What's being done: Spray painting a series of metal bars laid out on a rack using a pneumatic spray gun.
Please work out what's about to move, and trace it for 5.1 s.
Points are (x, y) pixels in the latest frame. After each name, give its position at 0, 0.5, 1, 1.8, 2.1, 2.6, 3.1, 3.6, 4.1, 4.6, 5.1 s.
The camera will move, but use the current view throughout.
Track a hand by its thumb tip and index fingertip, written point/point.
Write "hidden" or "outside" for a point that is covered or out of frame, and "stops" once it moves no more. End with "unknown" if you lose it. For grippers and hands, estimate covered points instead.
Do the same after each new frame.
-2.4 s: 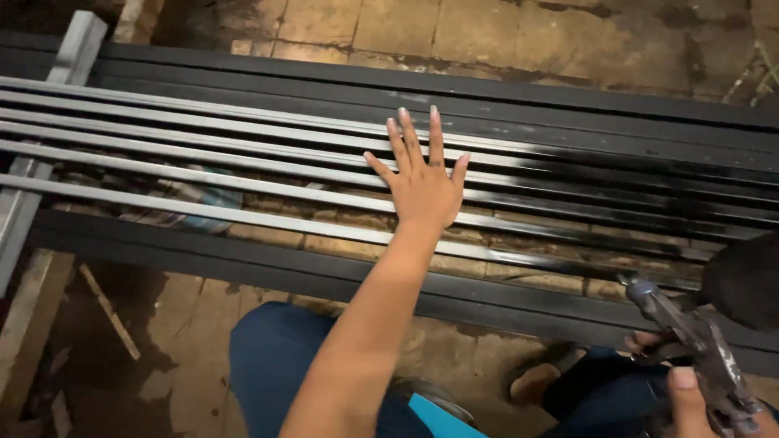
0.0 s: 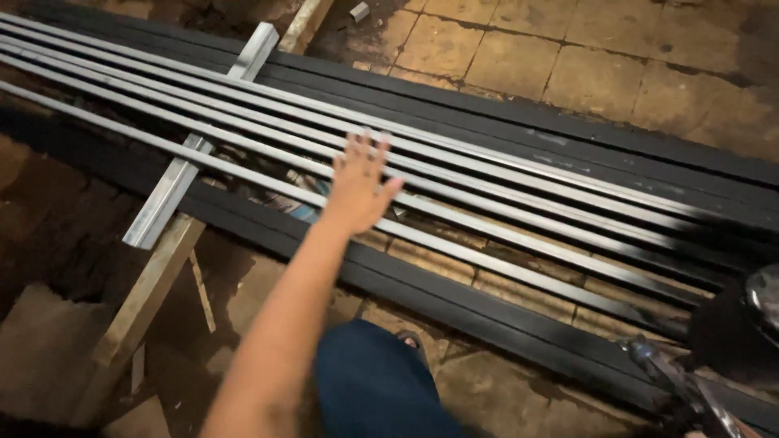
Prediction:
metal spray gun with paint cup: hidden hidden hidden (749, 409) (719, 392) (676, 378) (700, 388) (599, 335) (537, 296) (606, 330) (695, 370)
left hand: (396, 179)/(380, 138) (358, 138)/(338, 116) (183, 161)/(145, 160) (235, 395)/(228, 375) (306, 417)/(306, 387) outside (353, 387)/(340, 402) (368, 353)/(357, 381) (369, 351)/(355, 387) (372, 351)/(360, 379) (379, 348)/(365, 372)

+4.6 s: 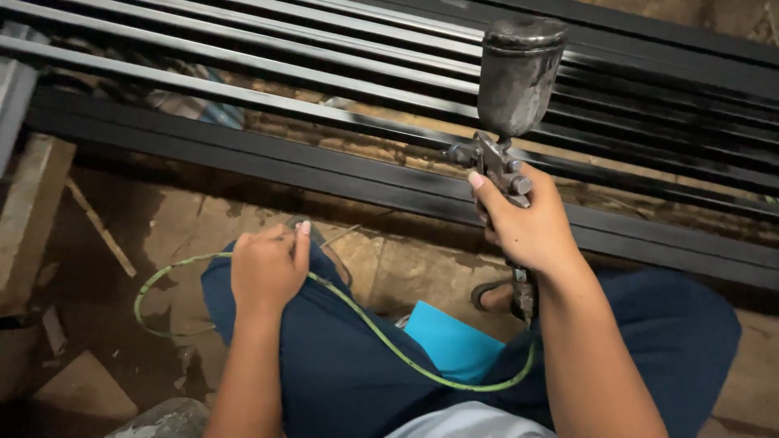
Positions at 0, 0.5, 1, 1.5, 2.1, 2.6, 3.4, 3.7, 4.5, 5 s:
metal spray gun with paint cup: (499, 148) (568, 169) (621, 187) (622, 191) (617, 196) (589, 186) (502, 165) (469, 148) (437, 117) (491, 133)
green air hose: (338, 293) (351, 293) (357, 293) (360, 292) (358, 292) (357, 294) (352, 297) (346, 298) (337, 299) (347, 302)
left hand: (300, 231)/(294, 261) (308, 228)/(298, 254) (312, 227)/(297, 258) (316, 224)/(295, 261) (315, 224)/(295, 262) (312, 226)/(304, 252) stops
right hand: (474, 177)/(479, 204) (536, 196)/(536, 220) (587, 208)/(587, 229) (588, 212)/(591, 235) (581, 212)/(585, 235) (557, 207)/(558, 237) (480, 195)/(483, 218) (446, 183)/(450, 202) (420, 144)/(424, 166) (468, 154)/(472, 180)

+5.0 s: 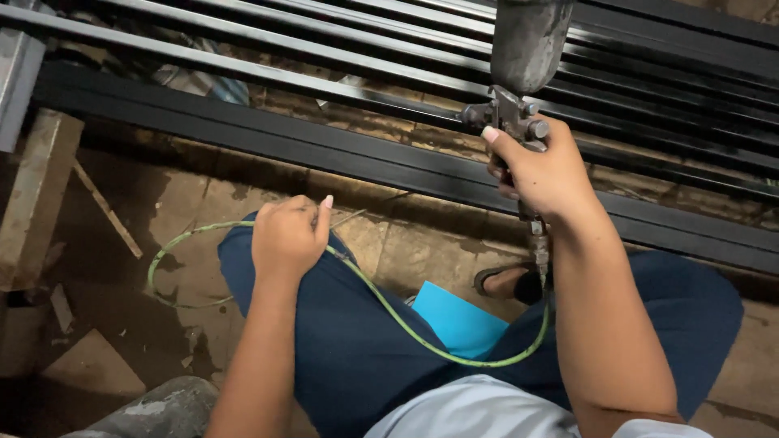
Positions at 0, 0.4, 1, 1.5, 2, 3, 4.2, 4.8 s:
metal spray gun with paint cup: (511, 107) (559, 124) (635, 138) (664, 142) (605, 123) (485, 80) (553, 106) (627, 141)
green air hose: (363, 277) (363, 274) (367, 273) (386, 276) (381, 273) (366, 274) (376, 280) (382, 280)
right hand: (487, 129)/(491, 155) (531, 145)/(532, 166) (603, 158)/(598, 172) (633, 154)/(629, 196) (578, 141)/(588, 170) (462, 96)/(482, 127) (529, 120)/(541, 149) (588, 155)/(587, 182)

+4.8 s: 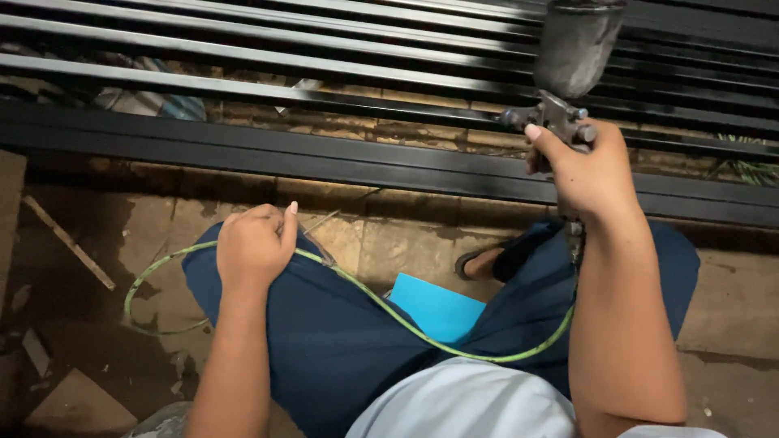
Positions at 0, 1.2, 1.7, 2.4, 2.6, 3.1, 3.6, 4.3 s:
metal spray gun with paint cup: (560, 109) (579, 127) (547, 118) (504, 110) (491, 106) (464, 101) (426, 90) (371, 79)
green air hose: (347, 276) (350, 274) (351, 275) (340, 274) (337, 274) (334, 277) (331, 279) (319, 276)
right hand: (527, 128)/(530, 154) (553, 142)/(552, 179) (521, 134)/(525, 168) (483, 129)/(486, 162) (474, 126)/(477, 160) (449, 117)/(453, 150) (407, 111)/(418, 140) (355, 99)/(367, 117)

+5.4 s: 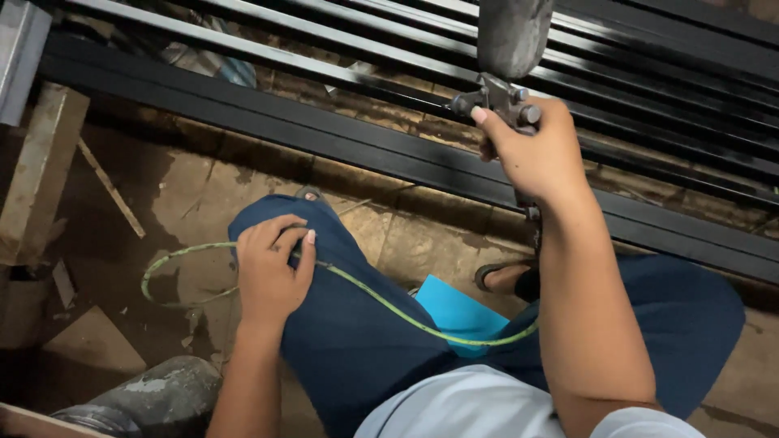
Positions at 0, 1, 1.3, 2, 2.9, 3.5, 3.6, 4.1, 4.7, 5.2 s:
metal spray gun with paint cup: (502, 92) (394, 41) (401, 53) (446, 67) (416, 50) (623, 124) (636, 127) (598, 114) (529, 80) (459, 49)
green air hose: (347, 276) (332, 279) (331, 278) (333, 276) (331, 278) (346, 279) (347, 278) (348, 277) (342, 275) (339, 277)
right hand: (478, 108)/(480, 139) (376, 60)/(391, 83) (383, 77)/(406, 108) (423, 88)/(432, 115) (397, 73)/(413, 89) (593, 133)/(588, 158) (606, 137)/(601, 162) (569, 127)/(568, 147) (500, 94)/(499, 123) (436, 68)/(443, 93)

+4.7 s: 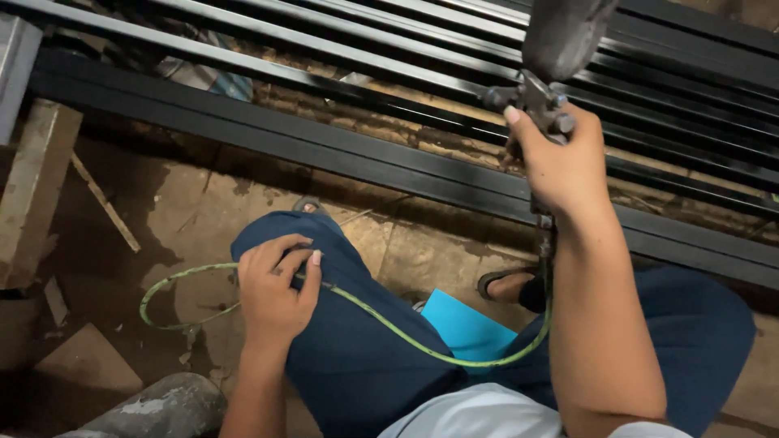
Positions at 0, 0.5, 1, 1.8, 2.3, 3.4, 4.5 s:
metal spray gun with paint cup: (539, 95) (468, 65) (409, 42) (461, 61) (514, 83) (640, 136) (648, 135)
right hand: (510, 109)/(508, 138) (445, 84)/(452, 109) (387, 58)/(402, 77) (439, 75)/(452, 99) (486, 99)/(490, 120) (609, 145)/(605, 166) (615, 144)/(610, 177)

